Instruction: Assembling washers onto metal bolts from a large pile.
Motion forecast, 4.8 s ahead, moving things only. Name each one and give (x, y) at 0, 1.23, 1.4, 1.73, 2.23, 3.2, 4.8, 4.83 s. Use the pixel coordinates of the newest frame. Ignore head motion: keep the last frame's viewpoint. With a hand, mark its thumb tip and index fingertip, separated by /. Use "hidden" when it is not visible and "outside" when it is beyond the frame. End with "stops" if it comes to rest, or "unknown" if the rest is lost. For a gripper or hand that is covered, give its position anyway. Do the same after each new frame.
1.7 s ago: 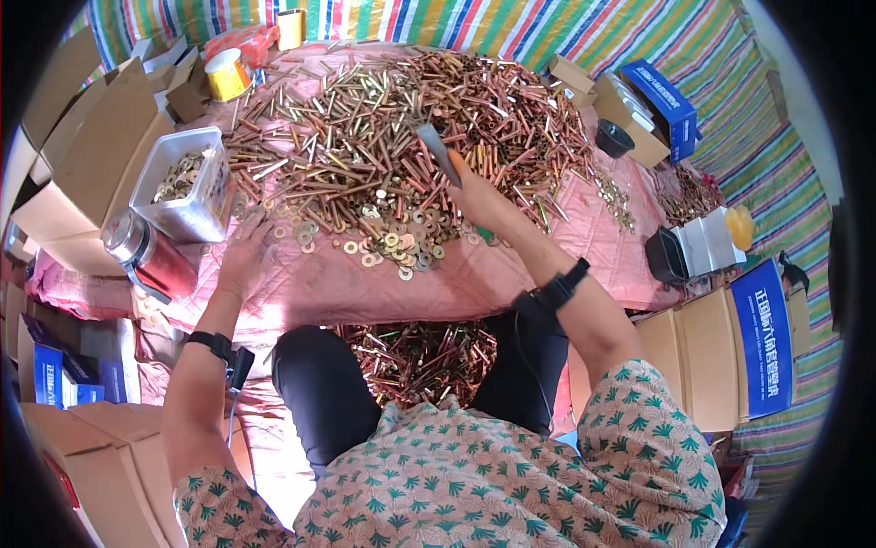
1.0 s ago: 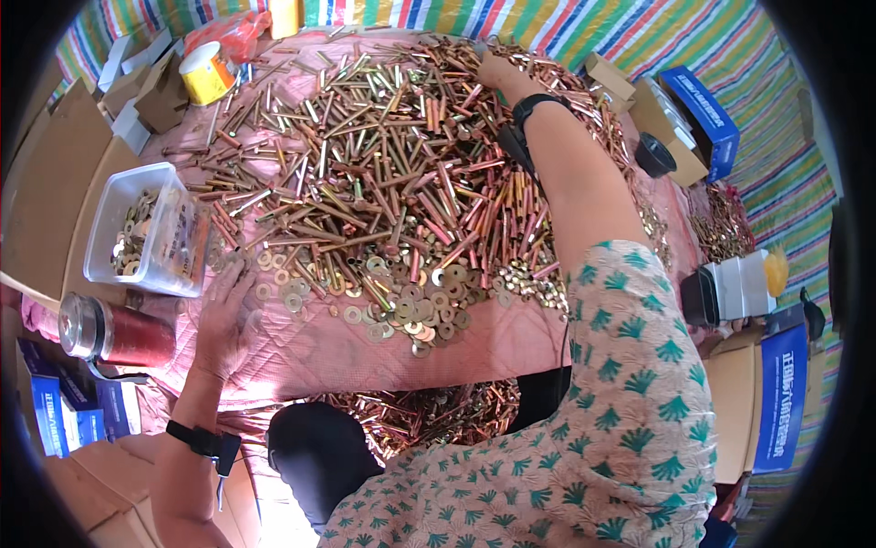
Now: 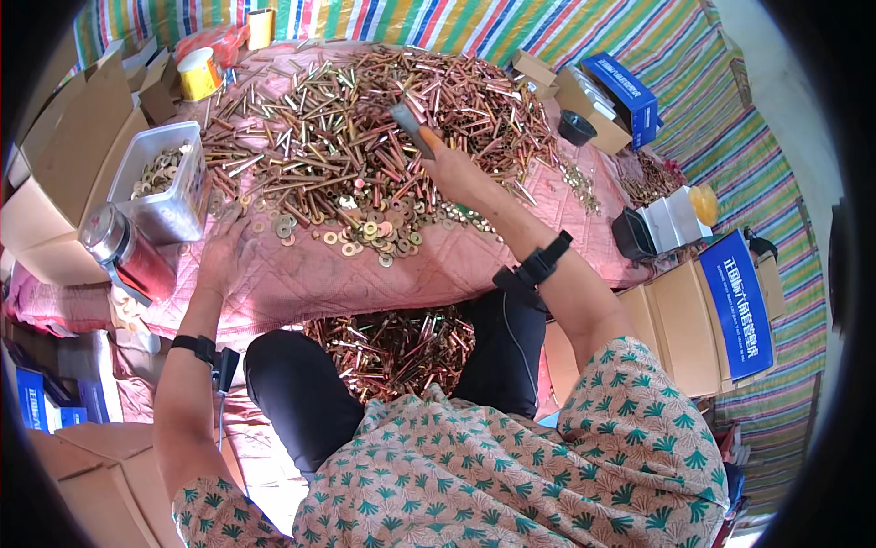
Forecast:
metal hook tool with green handle: (416, 134) (435, 99) (433, 108) (440, 124) (458, 151) (396, 75) (407, 41) (406, 42)
right hand: (427, 163)/(427, 130) (435, 116)/(435, 93) (436, 130)/(437, 106) (444, 155)/(449, 122) (473, 191)/(476, 155) (410, 91)/(410, 87) (409, 57)/(412, 54) (406, 56)/(409, 53)

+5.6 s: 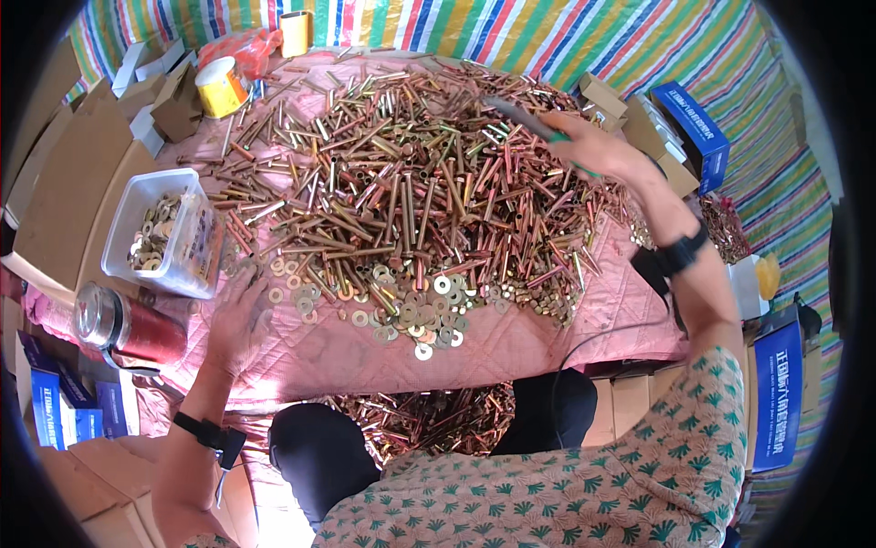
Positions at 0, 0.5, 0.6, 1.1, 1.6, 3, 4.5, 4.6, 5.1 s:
metal hook tool with green handle: (527, 121) (468, 59) (445, 64) (437, 128) (410, 83) (367, 88) (332, 111) (325, 127) (364, 163)
right hand: (545, 145)/(536, 114) (463, 70)/(465, 68) (443, 73)/(443, 69) (468, 149)/(457, 122) (411, 99)/(414, 95) (361, 127)/(363, 122) (331, 140)/(337, 133) (327, 158)/(334, 145) (411, 246)/(405, 189)

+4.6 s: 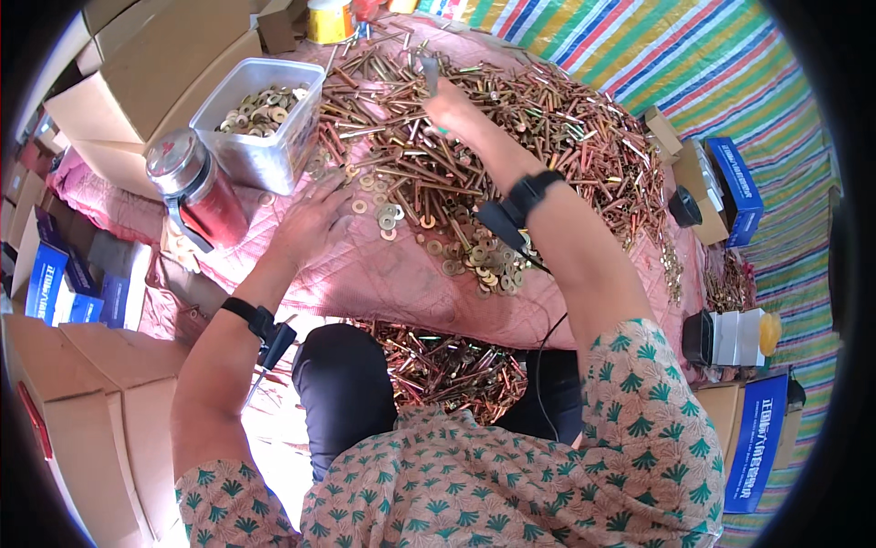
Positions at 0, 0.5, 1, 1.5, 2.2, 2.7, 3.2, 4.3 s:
metal hook tool with green handle: (431, 78) (483, 116) (656, 237) (730, 267) (705, 286) stops
left hand: (347, 219)/(353, 188) (330, 220)/(339, 188) (321, 207)/(323, 184) unknown
right hand: (432, 103)/(439, 96) (510, 190)/(514, 144) (657, 271)/(649, 275) (704, 261)/(714, 273) (600, 297)/(598, 286) (603, 303)/(600, 294) stops

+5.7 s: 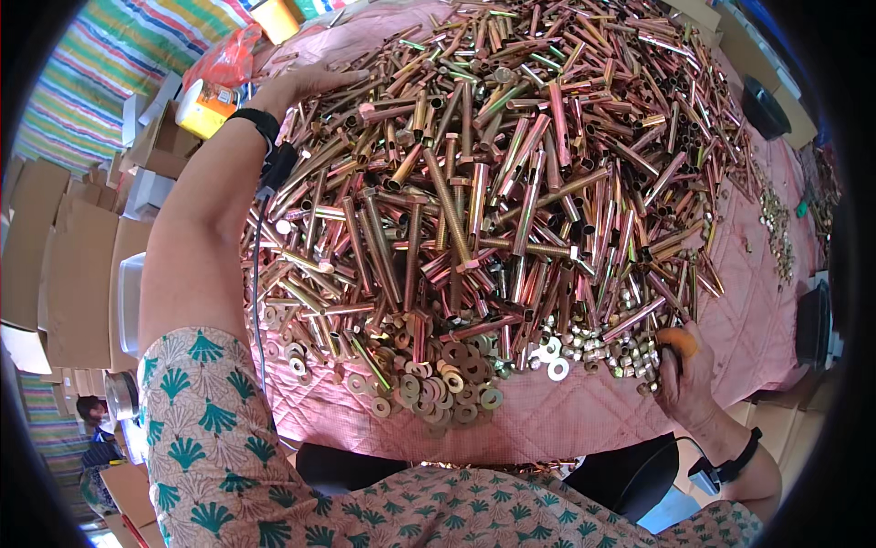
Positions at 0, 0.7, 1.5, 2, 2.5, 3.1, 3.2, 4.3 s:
left hand: (370, 76)/(341, 76) (357, 92)/(347, 75) (337, 92)/(320, 86) (324, 102)/(315, 96) (310, 199)/(294, 180) unknown
right hand: (670, 351)/(664, 338) (668, 348)/(664, 337) (668, 341)/(664, 328) (664, 328)/(660, 313) (653, 309)/(649, 293) (657, 284)/(654, 265) (656, 282)/(652, 262) (648, 267)/(643, 247)

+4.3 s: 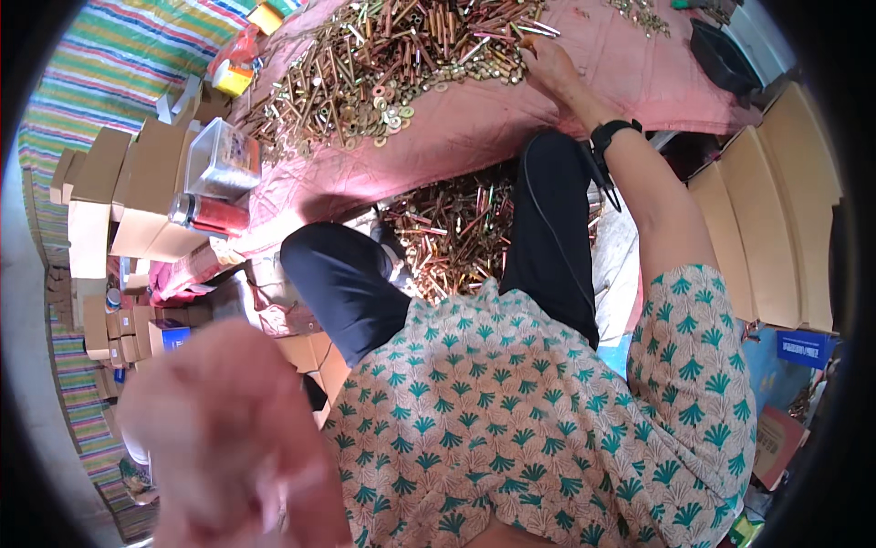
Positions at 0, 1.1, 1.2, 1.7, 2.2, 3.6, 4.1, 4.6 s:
left hand: (333, 451)/(281, 422) (385, 53)/(385, 47) (387, 51)/(388, 47) (386, 47)/(388, 42) (391, 68)/(400, 56) (395, 155)/(390, 152) (336, 146)/(336, 142) (314, 140)/(326, 138)
right hand: (523, 49)/(521, 43) (447, 88)/(431, 77) (421, 86)/(405, 80) (411, 82)/(416, 76) (458, 103)/(450, 83) (447, 102)/(447, 64) (394, 98)/(387, 93) (315, 115)/(305, 117)

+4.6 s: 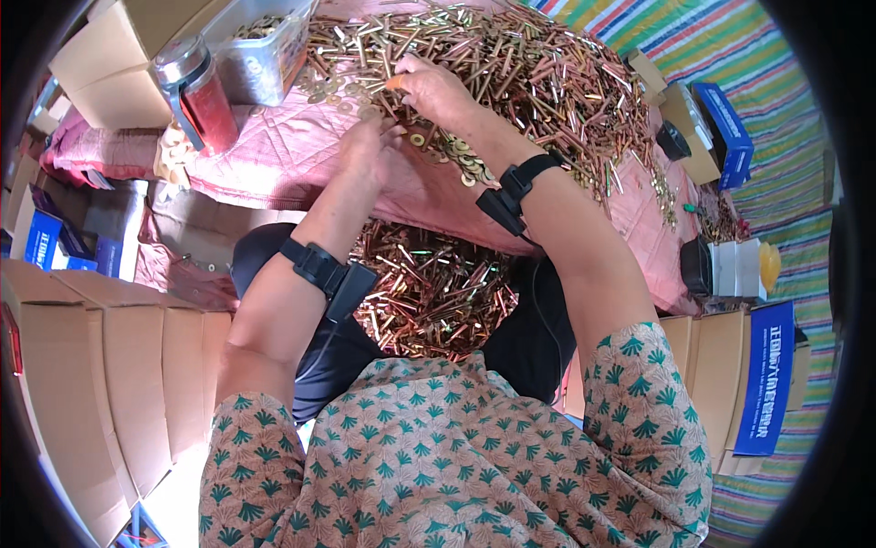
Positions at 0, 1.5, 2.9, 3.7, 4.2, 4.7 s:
bunch of long metal bolts: (372, 115) (375, 137) (374, 125) (372, 119) (379, 114) (411, 129)
left hand: (372, 112)/(381, 118) (396, 136)/(401, 139) (378, 107)/(387, 114) (387, 101)/(392, 107) (406, 104)/(404, 107) (438, 137)/(440, 135)
right hand: (404, 91)/(393, 85) (402, 101)/(413, 101) (425, 95)/(411, 92) (445, 86)/(442, 77) (455, 70)/(453, 64) (457, 116)/(457, 120)

